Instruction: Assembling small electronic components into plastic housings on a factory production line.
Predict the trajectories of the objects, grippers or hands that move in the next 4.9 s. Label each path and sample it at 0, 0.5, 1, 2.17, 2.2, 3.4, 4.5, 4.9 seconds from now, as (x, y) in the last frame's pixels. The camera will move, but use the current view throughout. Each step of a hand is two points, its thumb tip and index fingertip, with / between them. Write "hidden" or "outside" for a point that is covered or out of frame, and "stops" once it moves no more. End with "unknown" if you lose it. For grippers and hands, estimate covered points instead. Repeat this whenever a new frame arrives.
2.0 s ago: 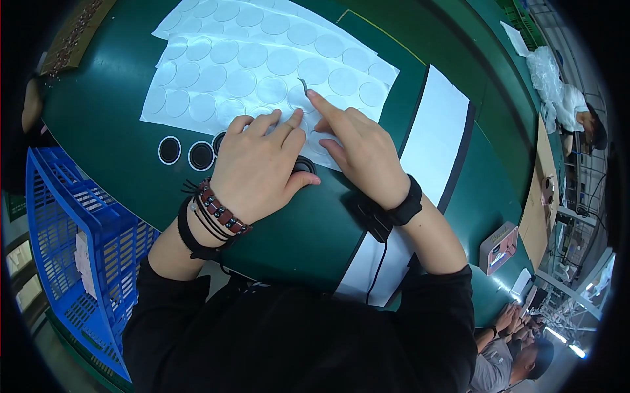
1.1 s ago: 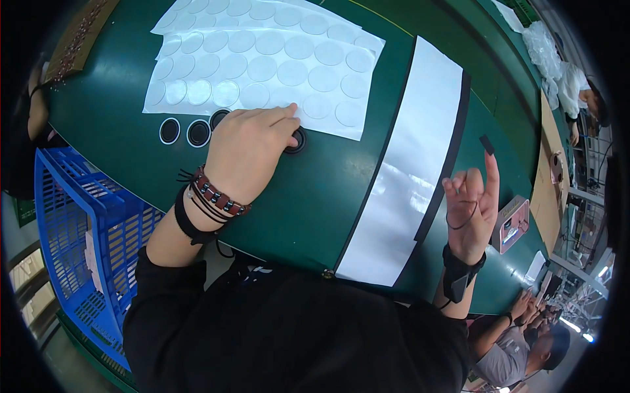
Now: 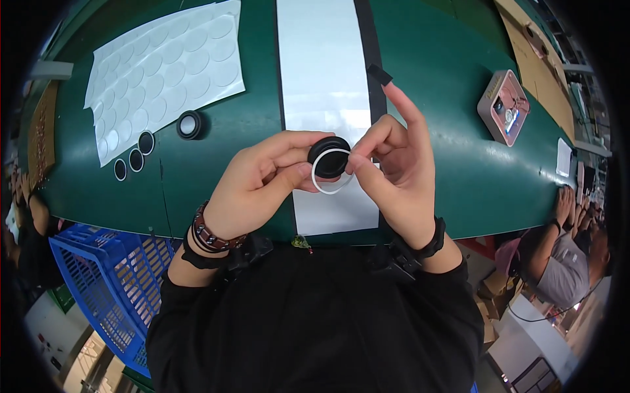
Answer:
black round diaphragm disc: (329, 156) (333, 165) (331, 166) (336, 152) (338, 153) (340, 161) (345, 182) (345, 173)
white adhesive ring: (333, 171) (338, 170) (338, 171) (336, 151) (339, 153) (341, 161) (346, 182) (346, 173)
black foam tape strip: (379, 75) (381, 80) (373, 82) (375, 68) (373, 69) (368, 79) (360, 89) (367, 86)
left hand: (308, 168)/(325, 135) (309, 177)/(332, 142) (308, 177)/(333, 144) (311, 141)/(314, 132) (313, 145)/(316, 138) (326, 151)/(318, 159) (334, 166)/(322, 178) (324, 163)/(319, 172)
right hand: (354, 163)/(382, 81) (359, 163)/(388, 83) (353, 163)/(380, 86) (336, 157)/(379, 75) (338, 158)/(380, 76) (337, 166)/(372, 84) (341, 187)/(365, 100) (342, 182)/(367, 97)

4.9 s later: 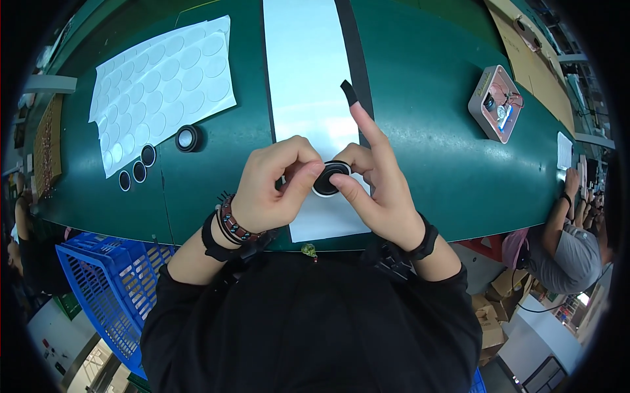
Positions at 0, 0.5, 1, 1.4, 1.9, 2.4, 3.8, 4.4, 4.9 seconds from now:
black round diaphragm disc: (331, 178) (335, 181) (320, 190) (287, 191) (147, 182) stops
white adhesive ring: (331, 178) (335, 181) (320, 190) (286, 194) (147, 182) stops
black round diaphragm disc: (187, 139) (187, 139) (187, 139) (187, 139) (187, 139) (193, 139) (199, 102) (200, 97) (221, 113)
black foam tape strip: (348, 92) (344, 98) (326, 108) (290, 100) (216, 52) (212, 78) (164, 47) (177, 28) (265, 27)
left hand: (312, 169)/(307, 178) (319, 173)/(311, 181) (316, 176)/(304, 186) (289, 182)/(278, 188) (157, 170)/(147, 175) (197, 139)/(193, 127) (193, 95)/(195, 87) (194, 92)/(197, 86) (208, 116)/(217, 98)
right hand: (330, 186)/(348, 103) (326, 190)/(345, 108) (320, 194)/(330, 112) (298, 196)/(285, 113) (245, 116)/(218, 62) (240, 120)/(212, 79) (206, 50)/(164, 47) (207, 45)/(181, 28) (272, 104)/(272, 25)

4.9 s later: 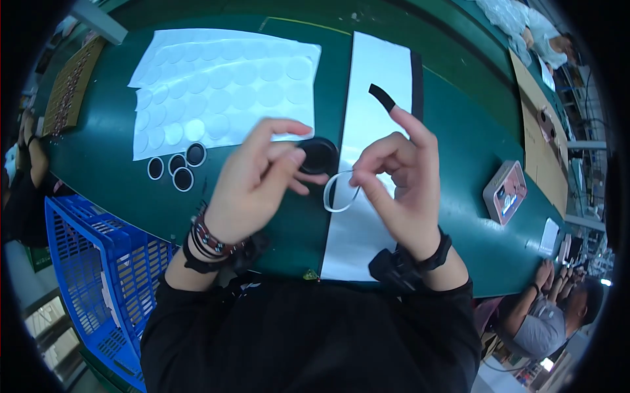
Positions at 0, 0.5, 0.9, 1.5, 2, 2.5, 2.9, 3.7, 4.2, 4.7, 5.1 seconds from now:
black round diaphragm disc: (316, 156) (369, 200) (366, 202) (375, 201) (388, 192) (394, 222) (398, 227) (392, 233) (392, 235) (404, 239) (405, 240)
white adhesive ring: (342, 192) (371, 206) (368, 205) (370, 201) (381, 189) (387, 220) (391, 226) (386, 232) (386, 234) (398, 238) (399, 239)
black foam tape strip: (381, 96) (424, 126) (416, 129) (411, 149) (439, 129) (438, 141) (430, 146) (413, 162) (405, 166) (429, 174) (423, 172)
left hand: (293, 149)/(303, 134) (345, 200)/(374, 174) (344, 202)/(372, 173) (362, 200)/(381, 178) (367, 183)/(383, 168) (371, 208)/(370, 213) (380, 217)/(373, 221) (368, 216)/(363, 221) (375, 219)/(369, 223) (383, 231)/(377, 234) (380, 238)/(371, 235)
right hand: (360, 165)/(389, 98) (382, 193)/(429, 134) (377, 191)/(423, 137) (371, 193)/(424, 155) (374, 194)/(450, 140) (391, 224)/(434, 149) (389, 226)/(427, 154) (382, 232)/(416, 169) (379, 240)/(408, 176) (396, 241)/(431, 178) (396, 243)/(424, 179)

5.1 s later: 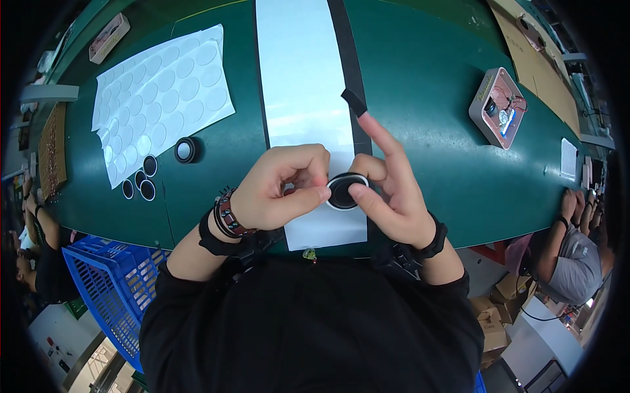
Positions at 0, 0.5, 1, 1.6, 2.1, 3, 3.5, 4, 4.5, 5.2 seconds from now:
black round diaphragm disc: (346, 191) (352, 188) (348, 198) (346, 195) (349, 193) (344, 193) (339, 201) (285, 191) (206, 184) (132, 179)
white adhesive ring: (346, 191) (352, 188) (348, 198) (346, 193) (350, 193) (344, 193) (338, 201) hidden hidden (132, 179)
black foam tape strip: (353, 102) (352, 103) (350, 101) (356, 101) (361, 101) (352, 108) (355, 125) (237, 147) outside (387, 160)
pink plastic housing with electronics: (108, 37) (108, 37) (108, 37) (108, 37) (108, 37) (108, 37) (108, 37) (108, 37) outside (342, 187)
left hand: (323, 194)/(312, 193) (330, 195)/(312, 195) (331, 207)/(318, 206) (330, 203)/(323, 198) (333, 202)/(319, 196) (337, 191)/(311, 196) (328, 214)/(310, 201) (265, 193)/(258, 193) (122, 163)/(111, 152) (308, 222)/(310, 184)
right hand: (347, 196)/(357, 110) (341, 195)/(356, 109) (337, 215)/(350, 112) (335, 212)/(355, 110) (341, 201)/(361, 111) (337, 198)/(350, 116) (337, 208)/(347, 132) (285, 197)/(225, 146) outside (392, 204)/(374, 170)

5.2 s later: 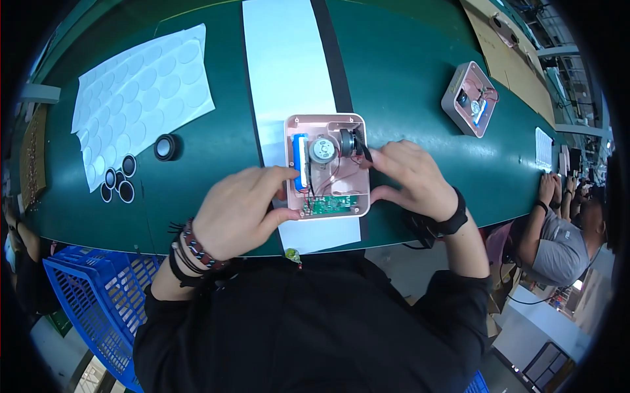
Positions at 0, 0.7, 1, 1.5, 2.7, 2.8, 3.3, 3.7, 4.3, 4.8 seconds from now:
black foam tape strip: (365, 151) (387, 118) (364, 117) (377, 109) (330, 179) (329, 179) (329, 182) (332, 184) (328, 189) (326, 187)
left hand: (289, 216)/(290, 178) (336, 197)/(338, 172) (334, 215)/(332, 187) (327, 204)/(325, 184) (311, 185)/(310, 183) (311, 185)/(310, 183) (313, 181)/(309, 182) (317, 185)/(318, 182) (316, 189)/(318, 188) (319, 190)/(312, 188)
right hand: (372, 195)/(353, 158) (348, 191)/(385, 125) (343, 195)/(366, 125) (339, 190)/(374, 120) (330, 185)/(336, 175) (329, 186)/(335, 175) (340, 184)/(338, 179) (340, 198)/(340, 196) (331, 189)/(338, 183) (331, 186)/(333, 179)

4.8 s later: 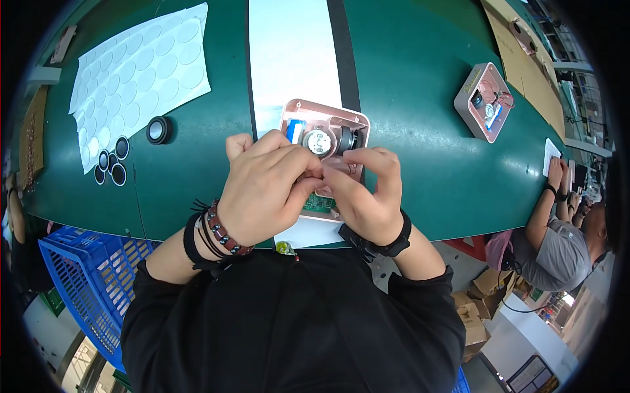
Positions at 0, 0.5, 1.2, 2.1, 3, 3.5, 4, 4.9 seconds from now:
black foam tape strip: (324, 179) (322, 178) (321, 182) (310, 183) (304, 167) hidden hidden hidden
pink plastic housing with electronics: (321, 159) (323, 158) (319, 163) (313, 159) (307, 193) (419, 63) (499, 74) (499, 74)
black foam tape strip: hidden hidden hidden hidden hidden hidden (349, 164) (332, 159)
left hand: (316, 182)/(309, 180) (308, 172)/(303, 176) (308, 179)/(306, 179) (296, 181)/(291, 181) (271, 162)/(268, 156) (288, 216)/(304, 191) (275, 203)/(295, 177) (323, 178)/(323, 175)
right hand: (329, 178)/(331, 171) (322, 184)/(329, 173) (322, 185)/(328, 176) (312, 190)/(316, 182) (323, 195)/(328, 184) (419, 97)/(428, 88) (444, 112)/(450, 97) (336, 181)/(334, 182)

